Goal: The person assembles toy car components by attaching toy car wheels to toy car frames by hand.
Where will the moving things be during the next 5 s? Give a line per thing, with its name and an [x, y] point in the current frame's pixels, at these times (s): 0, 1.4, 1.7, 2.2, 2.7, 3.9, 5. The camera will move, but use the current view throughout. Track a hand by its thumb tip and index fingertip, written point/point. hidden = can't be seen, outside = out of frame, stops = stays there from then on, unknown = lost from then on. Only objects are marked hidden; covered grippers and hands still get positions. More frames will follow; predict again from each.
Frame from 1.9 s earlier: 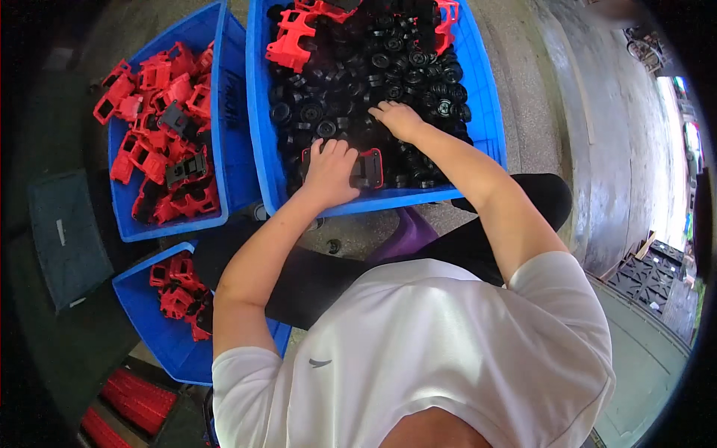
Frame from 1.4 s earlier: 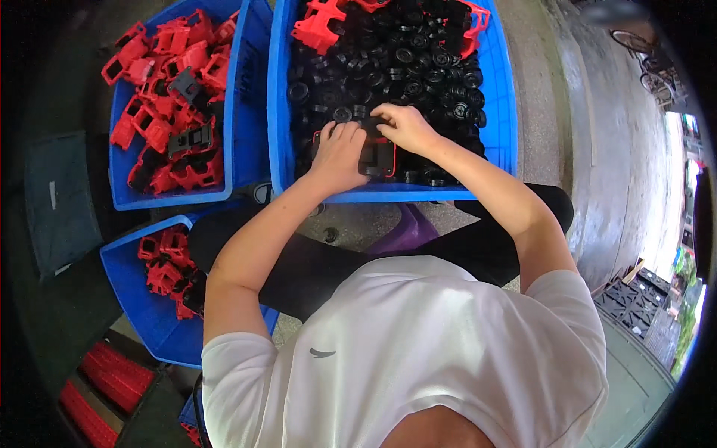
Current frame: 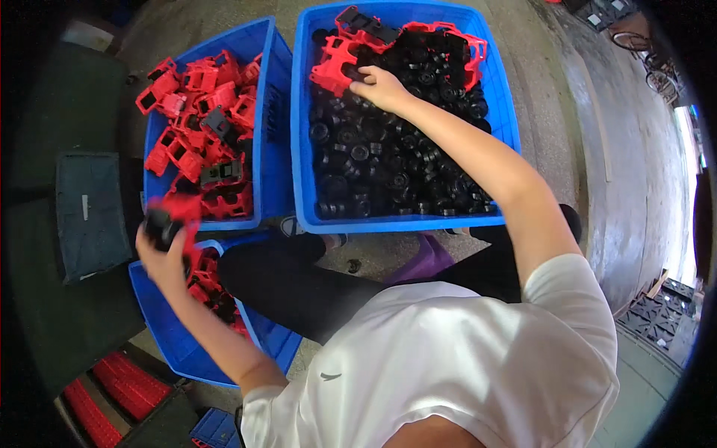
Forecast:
red toy car frame: [175, 225] [218, 313] stops
red toy car frame: [336, 65] [378, 183] [377, 184] [381, 184] [376, 181] [378, 182] [371, 184]
black toy wheel: hidden [403, 156] [388, 149] [372, 159] hidden hidden hidden
black toy wheel: hidden hidden hidden hidden [405, 123] [372, 188] hidden
left hand: [181, 228]/[151, 216] [369, 192]/[354, 151] [366, 196]/[354, 152] [370, 197]/[359, 150] [357, 149]/[350, 153] [370, 200]/[365, 153] [365, 196]/[369, 157]
right hand: [348, 86]/[358, 70] [400, 154]/[408, 149] [387, 151]/[389, 143] [374, 164]/[372, 160] [408, 124]/[407, 115] [376, 198]/[367, 158] [401, 182]/[395, 172]

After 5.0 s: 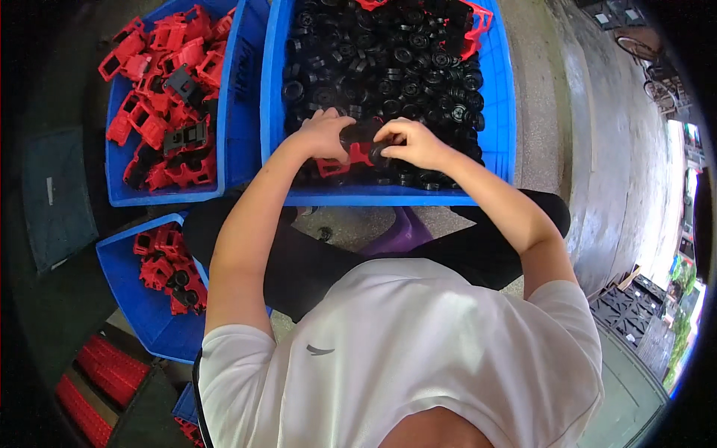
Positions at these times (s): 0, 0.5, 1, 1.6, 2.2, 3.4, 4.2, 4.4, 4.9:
red toy car frame: [350, 149] [348, 150] [354, 148] [342, 151] [355, 150] [352, 150] [165, 282] hidden hidden
red toy car frame: [470, 29] [470, 29] [470, 29] [470, 29] [470, 29] [470, 29] [434, 41] [387, 81] [365, 129]
black toy wheel: [381, 153] [370, 146] [375, 144] [353, 134] hidden hidden hidden hidden hidden
black toy wheel: hidden hidden hidden [356, 92] [356, 119] hidden hidden hidden hidden
left hand: [343, 163]/[350, 120] [339, 164]/[347, 119] [363, 165]/[349, 126] [342, 143]/[330, 124] [353, 167]/[346, 136] [354, 174]/[353, 130] [133, 256]/[109, 263] [229, 130]/[202, 105] [360, 126]/[331, 92]
right hand: [384, 150]/[379, 139] [375, 147]/[373, 130] [376, 147]/[375, 136] [353, 98]/[351, 82] [356, 122]/[354, 113] [364, 173]/[359, 131] [445, 32]/[453, 21] [417, 72]/[419, 73] [424, 79]/[427, 79]

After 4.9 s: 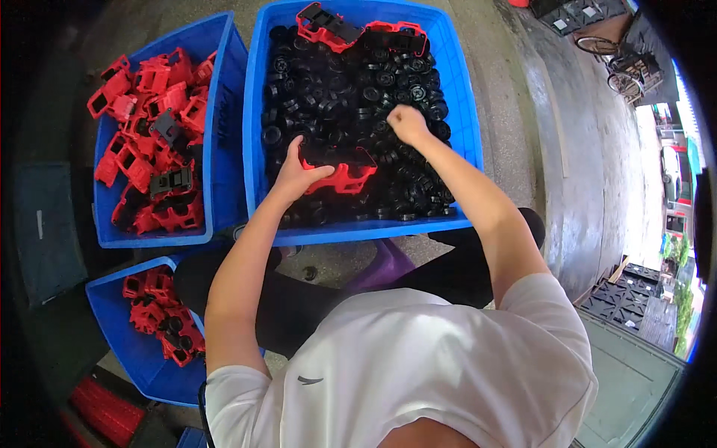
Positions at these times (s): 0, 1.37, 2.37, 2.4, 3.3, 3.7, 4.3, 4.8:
red toy car frame: [337, 170] [332, 186] [334, 197] [334, 197] [339, 191] [334, 193] [327, 187] [323, 186]
black toy wheel: hidden [358, 136] [325, 171] [327, 168] hidden hidden hidden hidden
black toy wheel: hidden hidden hidden hidden hidden [335, 140] [340, 189] [338, 184]
left hand: [332, 168]/[303, 137] [328, 180]/[307, 157] [316, 155]/[322, 163] [317, 157]/[321, 161] [322, 209]/[320, 167] [323, 204]/[326, 165] stops
right hand: [388, 116]/[391, 115] [355, 127]/[355, 126] [332, 181]/[327, 158] [332, 181]/[326, 153] [343, 189]/[324, 172] [334, 136]/[337, 131] [344, 190]/[342, 179] [343, 184]/[341, 171]

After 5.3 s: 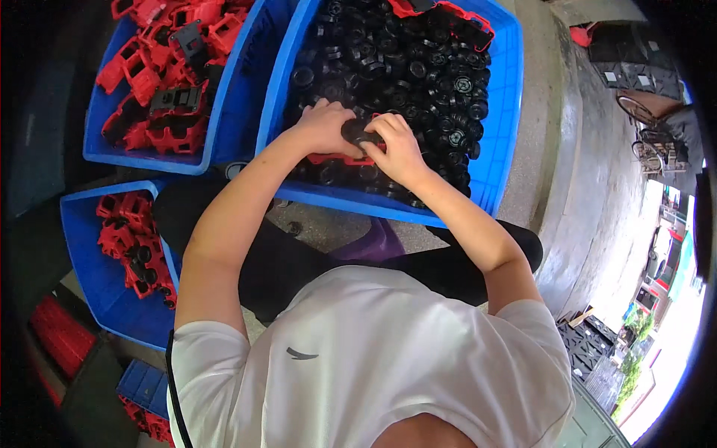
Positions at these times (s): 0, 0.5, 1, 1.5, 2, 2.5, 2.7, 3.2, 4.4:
red toy car frame: [347, 143] [353, 151] [354, 153] [352, 153] [355, 152] [357, 153] [359, 153] [86, 194] hidden
red toy car frame: [412, 7] [412, 7] [412, 7] [412, 7] [412, 7] [412, 7] [412, 7] [412, 7] [395, 141]
black toy wheel: [369, 142] [364, 160] [365, 162] [363, 162] [364, 164] hidden hidden hidden hidden
black toy wheel: hidden hidden hidden [372, 99] [371, 121] hidden hidden hidden hidden
left hand: [352, 158]/[349, 118] [349, 167]/[356, 131] [348, 168]/[356, 135] [348, 168]/[358, 129] [349, 167]/[359, 112] [349, 174]/[363, 127] [348, 175]/[360, 136] [88, 201]/[71, 190] [369, 133]/[349, 94]
right hand: [368, 142]/[373, 126] [390, 101]/[398, 88] [405, 104]/[402, 98] [374, 106]/[370, 88] [370, 118]/[366, 124] [363, 182]/[367, 130] [360, 182]/[367, 138] [406, 31]/[429, 7] [400, 169]/[385, 139]

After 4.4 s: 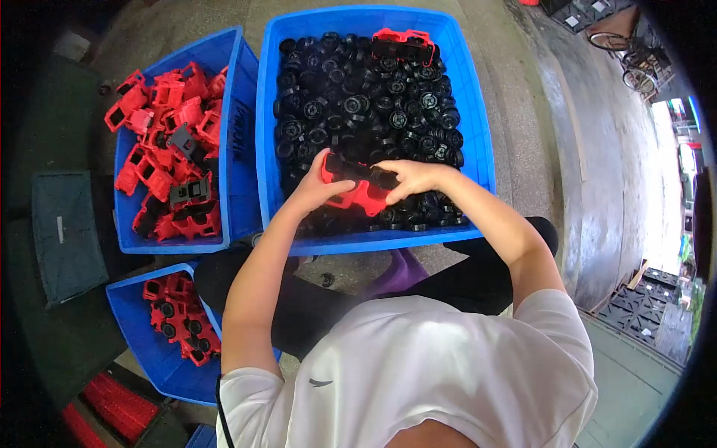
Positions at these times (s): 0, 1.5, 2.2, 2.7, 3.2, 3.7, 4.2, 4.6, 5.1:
red toy car frame: [357, 186] [351, 204] [350, 203] [351, 204] [353, 206] [344, 203] [338, 202] stops
black toy wheel: hidden [384, 137] [352, 185] [350, 188] [350, 199] [333, 202] hidden hidden hidden
black toy wheel: hidden hidden hidden hidden hidden hidden [367, 154] [354, 206] [358, 206]
left hand: [352, 180]/[329, 150] [351, 193]/[336, 166] [347, 206]/[335, 170] unknown
right hand: [391, 202]/[373, 179] [372, 134]/[369, 135] [357, 181]/[349, 176] [355, 185]/[349, 180] [350, 214]/[346, 172] [360, 154]/[360, 149] [371, 155]/[367, 144] [355, 207]/[351, 194] [382, 136]/[379, 130]

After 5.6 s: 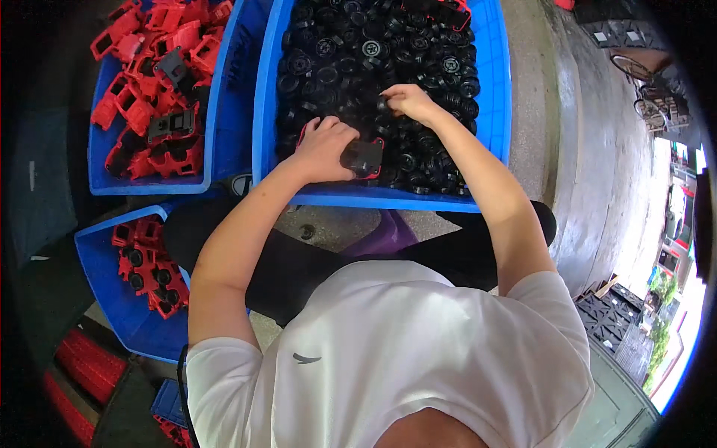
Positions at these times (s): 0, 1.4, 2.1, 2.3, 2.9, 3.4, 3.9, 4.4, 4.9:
red toy car frame: [345, 153] [344, 151] [347, 153] [164, 134] hidden hidden hidden hidden hidden
red toy car frame: [438, 12] [438, 12] [438, 12] [438, 12] [437, 4] [386, 99] [340, 129] [346, 146] [347, 147]
black toy wheel: [383, 104] [362, 138] hidden hidden hidden hidden hidden hidden hidden
left hand: [349, 174]/[353, 137] [350, 174]/[355, 127] [351, 176]/[347, 125] [192, 160]/[146, 121] [121, 188]/[96, 180] [336, 125]/[318, 70] [333, 103]/[308, 82] [329, 97]/[319, 95] [345, 130]/[326, 98]
right hand: [390, 101]/[384, 93] [361, 157]/[357, 128] [369, 165]/[362, 107] [370, 99]/[371, 59] [447, 26]/[453, 15] [419, 104]/[418, 110] [379, 131]/[379, 123] [348, 109]/[342, 105] [379, 93]/[373, 91]

